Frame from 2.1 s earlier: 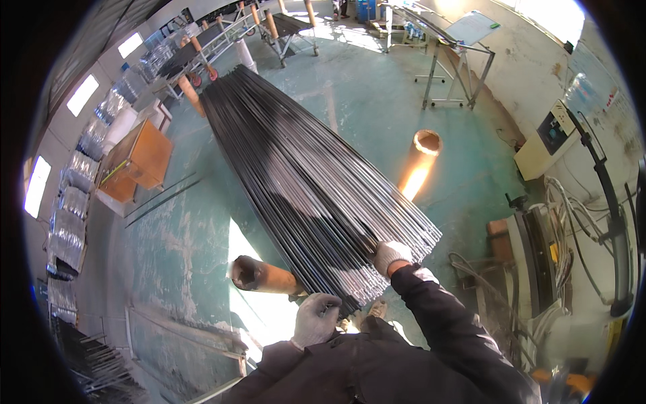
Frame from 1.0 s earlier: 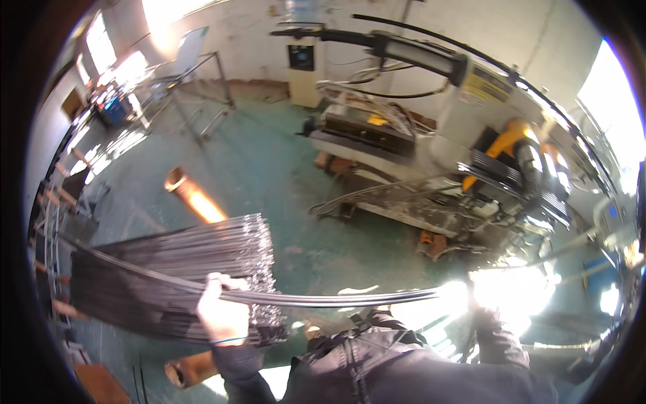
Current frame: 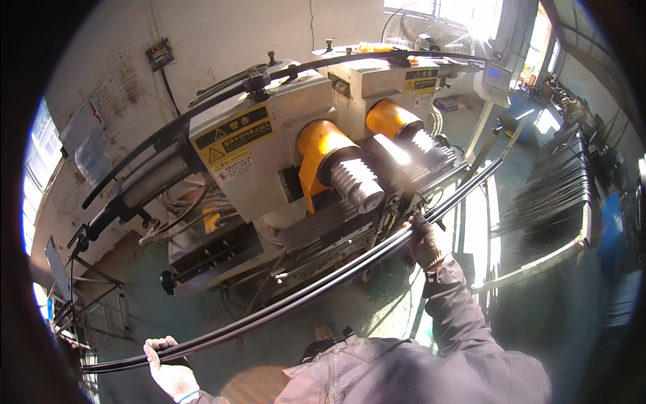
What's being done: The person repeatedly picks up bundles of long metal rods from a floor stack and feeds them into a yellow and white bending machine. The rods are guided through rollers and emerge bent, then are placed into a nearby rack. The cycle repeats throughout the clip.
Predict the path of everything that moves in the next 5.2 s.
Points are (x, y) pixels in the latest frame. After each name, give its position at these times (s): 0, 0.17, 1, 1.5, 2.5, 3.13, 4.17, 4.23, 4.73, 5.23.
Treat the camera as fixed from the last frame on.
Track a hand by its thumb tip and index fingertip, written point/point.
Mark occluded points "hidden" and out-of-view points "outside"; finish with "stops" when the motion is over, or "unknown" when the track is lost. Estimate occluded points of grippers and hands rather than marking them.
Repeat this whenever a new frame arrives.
bundle of dark metal rods: (363, 260) (361, 237) (381, 207) (379, 207) (378, 202) (343, 216) (313, 227) (314, 228) (377, 220) (398, 250)
left hand: (145, 348)/(152, 342) (157, 323)/(172, 317) (184, 285)/(192, 301) (206, 277)/(212, 280) (234, 257)/(247, 251) (149, 310)/(153, 303) (122, 321)/(129, 312) (122, 321)/(130, 313) (121, 330)/(129, 320) (268, 324)/(264, 324)
right hand: (422, 213)/(416, 216) (420, 197)/(412, 197) (391, 189)/(389, 188) (385, 188)/(384, 189) (403, 195)/(397, 201) (416, 298)/(420, 296) (387, 309)/(388, 315) (390, 310)/(392, 316) (381, 312)/(387, 314) (404, 275)/(408, 279)

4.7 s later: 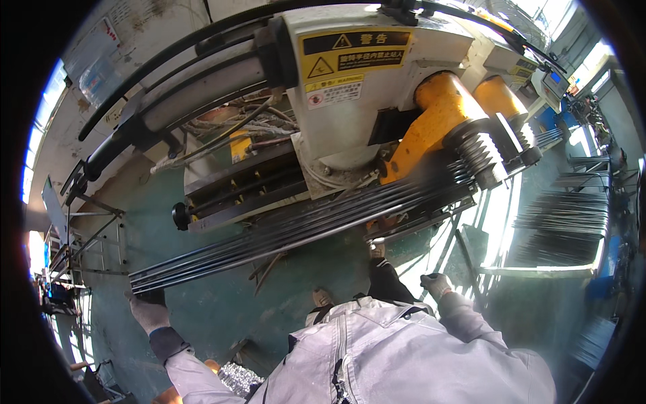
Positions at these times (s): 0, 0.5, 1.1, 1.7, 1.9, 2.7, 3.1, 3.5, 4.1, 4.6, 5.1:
bundle of dark metal rods: (444, 185) (449, 218) (436, 191) (475, 166) (481, 162) (459, 149) (498, 160) (497, 160) (497, 162) (493, 158) (506, 168)
left hand: (128, 291)/(137, 276) (308, 278)/(302, 277) (311, 276)/(305, 263) (215, 261)/(221, 262) (203, 238)/(217, 261) unknown
right hand: (421, 277)/(423, 279) (445, 243)/(445, 247) (437, 281)/(436, 283) (496, 181)/(488, 175) (493, 158)/(484, 155) (471, 141)/(471, 128) (485, 138)/(479, 129) (488, 138)/(482, 130) (485, 136)/(479, 129) (472, 142)/(469, 134) (476, 153)/(471, 144)

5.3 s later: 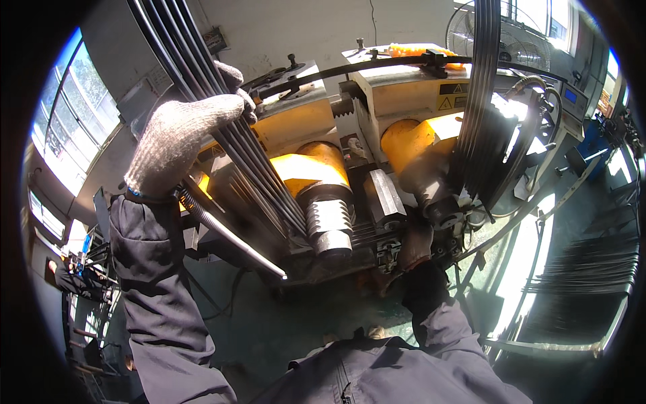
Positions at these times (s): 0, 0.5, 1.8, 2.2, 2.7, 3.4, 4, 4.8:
bundle of dark metal rods: (378, 232) (383, 233) outside outside hidden hidden hidden hidden
right hand: (397, 223)/(398, 207) (405, 217)/(399, 207) (271, 388)/(264, 376) outside unknown

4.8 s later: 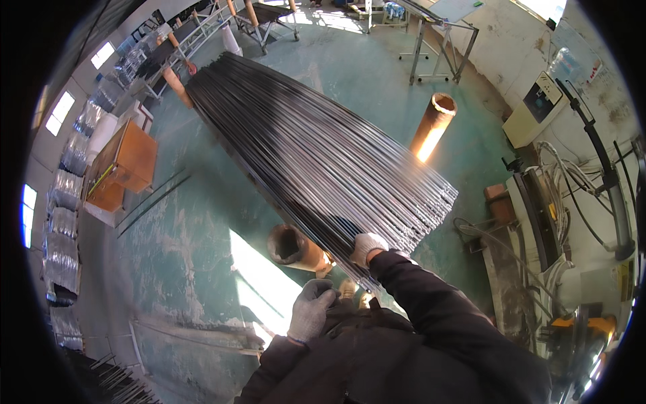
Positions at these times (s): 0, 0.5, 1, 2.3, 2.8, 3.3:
bundle of dark metal rods: (278, 192) (276, 187) (297, 202) (536, 366) (571, 359) (574, 361)
left hand: (332, 293)/(330, 285) (338, 276)/(336, 272) (349, 236)/(354, 241) (570, 302)/(567, 300) (588, 241)/(588, 237) (584, 266)/(582, 269)
right hand: (351, 257)/(358, 249) (353, 248)/(366, 239) (406, 290)/(423, 292) (519, 394)/(523, 385) (552, 397)/(554, 394) (570, 377)/(572, 373)

